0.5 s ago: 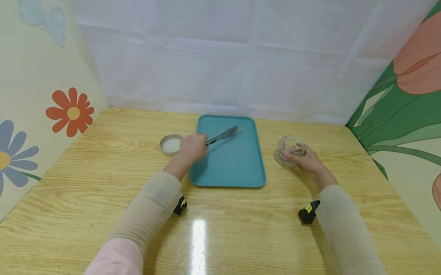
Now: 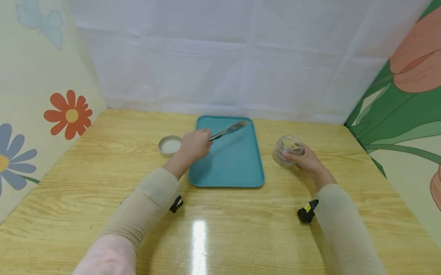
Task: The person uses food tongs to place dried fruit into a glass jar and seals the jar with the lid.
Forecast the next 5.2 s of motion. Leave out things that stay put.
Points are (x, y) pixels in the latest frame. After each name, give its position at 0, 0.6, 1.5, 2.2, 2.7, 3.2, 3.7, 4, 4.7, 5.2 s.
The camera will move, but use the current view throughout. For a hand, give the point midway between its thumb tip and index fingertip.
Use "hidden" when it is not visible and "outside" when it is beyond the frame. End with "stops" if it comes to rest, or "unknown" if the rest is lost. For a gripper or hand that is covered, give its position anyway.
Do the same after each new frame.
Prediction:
metal food tongs: (223, 134) (235, 133) (259, 143) (266, 145) (260, 144) (233, 138) (202, 136) (179, 134) (137, 135) (126, 140)
left hand: (202, 141) (214, 140) (236, 148) (242, 151) (238, 150) (214, 146) (182, 146) (159, 145) (119, 148) (108, 154)

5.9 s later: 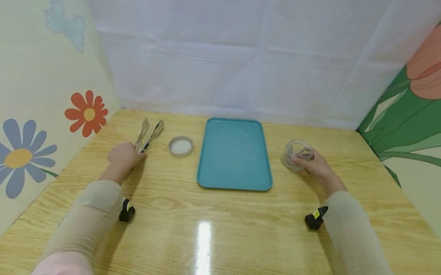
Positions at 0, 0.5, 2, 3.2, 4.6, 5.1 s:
metal food tongs: (145, 141) (145, 141) (141, 150) stops
clear glass jar: (297, 156) (297, 156) (297, 156) (263, 136) (240, 145) (238, 148)
round white jar lid: (181, 146) (181, 146) (183, 145) (207, 130) (222, 124) (235, 131)
left hand: (132, 157) (134, 152) (174, 147) (199, 130) (220, 119) (235, 130)
right hand: (290, 153) (290, 152) (290, 152) (255, 133) (233, 139) (227, 143)

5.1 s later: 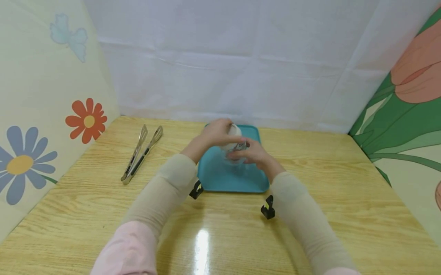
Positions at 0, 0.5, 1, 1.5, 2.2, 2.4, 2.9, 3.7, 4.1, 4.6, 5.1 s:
clear glass jar: (236, 151) (231, 154) (228, 155) (230, 154) (227, 156) (227, 156) (227, 156) (226, 156) (226, 157) (241, 147) (276, 144)
round white jar lid: (233, 134) (231, 141) (230, 142) (232, 140) (229, 143) (229, 144) (230, 144) (229, 143) (229, 144) (243, 136) (280, 134)
left hand: (232, 134) (232, 139) (234, 139) (233, 137) (232, 142) (231, 143) (233, 141) (232, 141) (229, 143) (221, 119) (194, 119)
right hand: (225, 147) (221, 148) (221, 146) (220, 146) (219, 148) (219, 149) (217, 150) (215, 150) (216, 150) (230, 141) (268, 138)

